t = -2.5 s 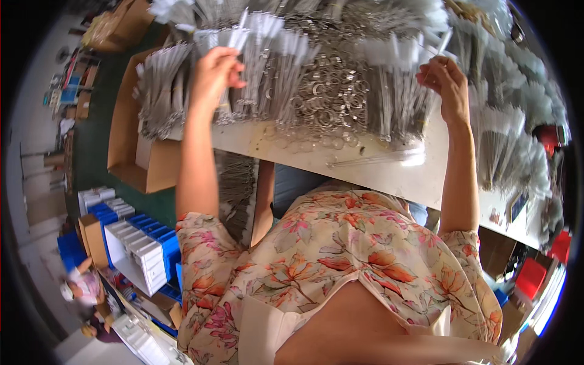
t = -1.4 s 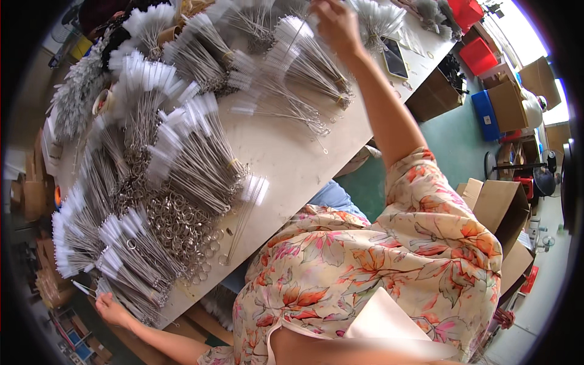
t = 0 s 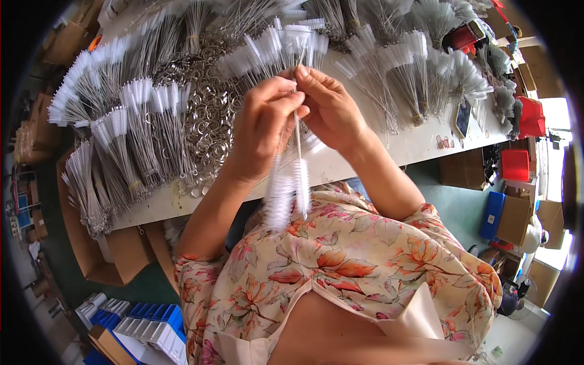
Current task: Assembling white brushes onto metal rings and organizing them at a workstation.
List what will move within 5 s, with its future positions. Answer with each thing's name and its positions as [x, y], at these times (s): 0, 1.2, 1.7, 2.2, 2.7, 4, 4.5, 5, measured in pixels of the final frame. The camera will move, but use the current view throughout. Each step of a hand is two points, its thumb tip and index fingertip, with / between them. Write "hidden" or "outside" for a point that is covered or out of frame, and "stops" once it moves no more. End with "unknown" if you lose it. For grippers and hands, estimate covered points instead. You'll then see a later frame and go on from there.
white brush set on a metal ring: [312, 144] [290, 156] [306, 149] [251, 163] [242, 145] [236, 145] [209, 165] [150, 212]
bunch of white wire brushes: [287, 164] [430, 120] [314, 156] [259, 178] hidden hidden hidden hidden
left hand: [299, 107]/[300, 95] [235, 177]/[230, 175] [227, 185]/[228, 186] [229, 176]/[233, 161] [213, 164]/[201, 127] [194, 128]/[197, 125] [162, 169]/[170, 156] [87, 222]/[96, 209]
right hand: [306, 69]/[286, 76] [391, 137]/[389, 137] [263, 187]/[257, 183] [264, 180]/[262, 177] [234, 142]/[232, 143] [244, 136]/[237, 132] [196, 168]/[196, 164] [170, 211]/[159, 190]

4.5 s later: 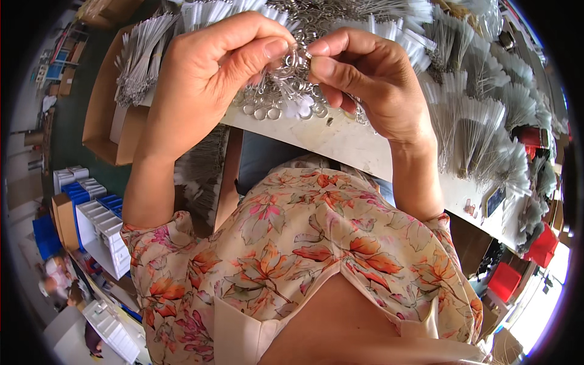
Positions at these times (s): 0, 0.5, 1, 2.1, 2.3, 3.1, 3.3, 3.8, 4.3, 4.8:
white brush set on a metal ring: [295, 84] [191, 100] [195, 159] hidden hidden hidden hidden hidden hidden hidden
left hand: [272, 45]/[280, 46] [148, 49]/[166, 45] [229, 146]/[229, 143] outside outside outside outside outside outside outside
right hand: [315, 60]/[309, 60] [235, 96]/[235, 74] [280, 137]/[277, 134] [390, 45]/[384, 41] [425, 14]/[419, 11] outside outside outside outside outside

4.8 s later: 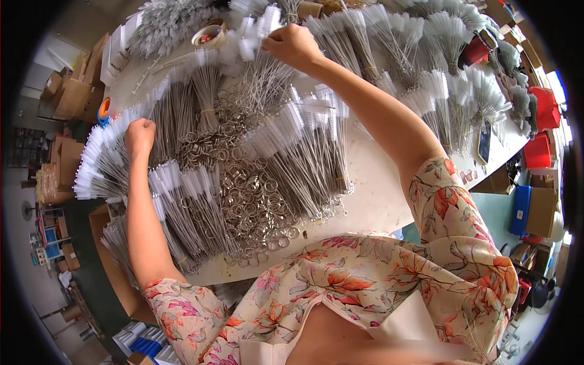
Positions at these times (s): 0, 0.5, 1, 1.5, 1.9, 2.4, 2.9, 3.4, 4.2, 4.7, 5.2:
white brush set on a metal ring: hidden [93, 128] [151, 209] [180, 229] [234, 136] [349, 234] [440, 170] [390, 217] [343, 230] [350, 212] [291, 251]
metal ring: hidden hidden hidden hidden hidden hidden hidden hidden [291, 241] [290, 252] [277, 255]
left hand: [151, 122]/[149, 125] [105, 139]/[111, 129] [145, 215]/[157, 204] [179, 239]/[193, 234] [270, 170]/[275, 149] [358, 214]/[355, 214] [353, 241]/[354, 233] [318, 249]/[314, 244] [279, 246]/[280, 235] [286, 260]/[285, 243] [279, 259]/[263, 252]
right hand: [268, 39]/[270, 46] [325, 31]/[330, 30] outside [407, 25]/[412, 29] [388, 33]/[368, 32] [362, 171]/[346, 178] [395, 201]/[396, 200] [357, 238]/[357, 241] [306, 259]/[298, 262] [312, 255]/[302, 255] [296, 265]/[290, 262]

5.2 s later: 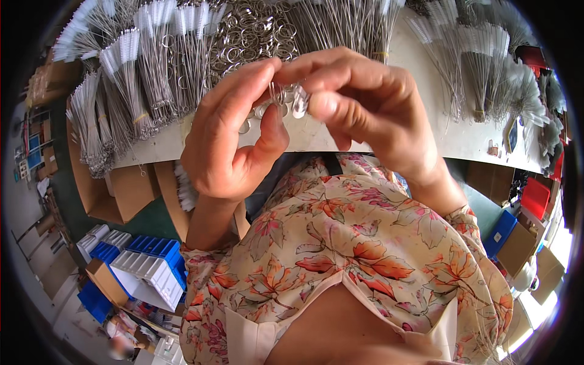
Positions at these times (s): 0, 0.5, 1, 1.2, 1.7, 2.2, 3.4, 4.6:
white brush set on a metal ring: [299, 100] [302, 119] [284, 88] [276, 93] [385, 128] [373, 114] stops
metal ring: [275, 94] [274, 102] [279, 80] [268, 77] [290, 110] [302, 128] stops
left hand: [277, 100]/[256, 60] [272, 114]/[261, 77] [274, 92]/[258, 53] [254, 86]/[251, 45] [120, 103]/[120, 99] [108, 183]/[103, 180] [110, 104]/[111, 111] [183, 58]/[176, 64]
right hand: [313, 101]/[300, 98] [303, 120]/[299, 113] [299, 80]/[291, 85] [291, 89]/[288, 93] [327, 132]/[317, 126] [319, 126]/[312, 121] outside [446, 52]/[444, 52]

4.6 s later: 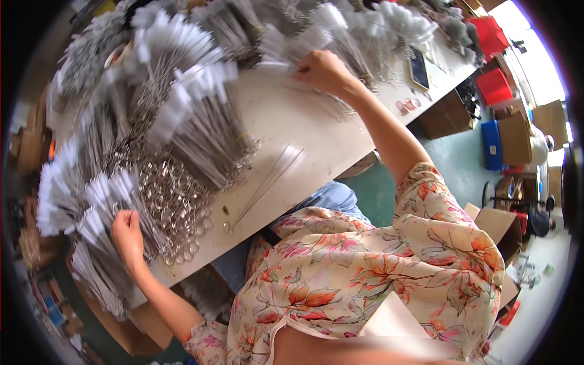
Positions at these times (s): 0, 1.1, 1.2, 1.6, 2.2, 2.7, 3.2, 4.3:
white brush set on a metal ring: [266, 185] [266, 185] [266, 185] [266, 185] [266, 185] [266, 185] [266, 185] [220, 231]
metal ring: [226, 227] [226, 227] [226, 227] [226, 227] hidden hidden hidden [203, 245]
bunch of white wire brushes: [123, 212] [123, 218] [123, 217] [181, 137] [203, 241] [226, 200] [280, 212] [231, 228]
left hand: [134, 210]/[132, 216] [117, 219]/[127, 208] [117, 219]/[127, 207] [216, 149]/[208, 124] [203, 176]/[188, 175] [255, 234]/[173, 131] [265, 235]/[248, 227] [202, 242]/[204, 232]
right hand: [301, 74]/[302, 74] [408, 23]/[411, 23] [419, 17]/[422, 19] [280, 42]/[258, 45] [240, 124]/[228, 140] [229, 196]/[225, 196] [279, 211]/[283, 210] [232, 227]/[231, 229]

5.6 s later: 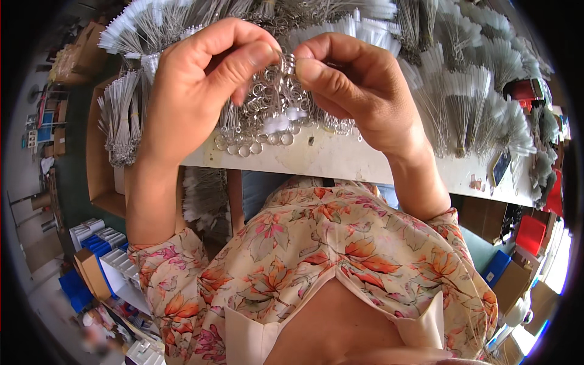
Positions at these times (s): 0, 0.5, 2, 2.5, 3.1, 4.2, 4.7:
white brush set on a metal ring: [285, 91] [248, 75] [205, 196] hidden hidden hidden hidden
metal ring: [281, 62] [220, 48] hidden hidden hidden hidden hidden
bunch of white wire brushes: hidden hidden hidden hidden outside [182, 14] [178, 60]
left hand: [269, 60]/[270, 50] [203, 46]/[226, 44] [230, 187]/[229, 183] [181, 6]/[183, 3] outside [172, 20]/[189, 16] [176, 76]/[194, 74]
right hand: [304, 70]/[296, 76] [247, 50]/[246, 56] [276, 138]/[270, 129] [366, 47]/[361, 40] outside [457, 24]/[462, 27] outside

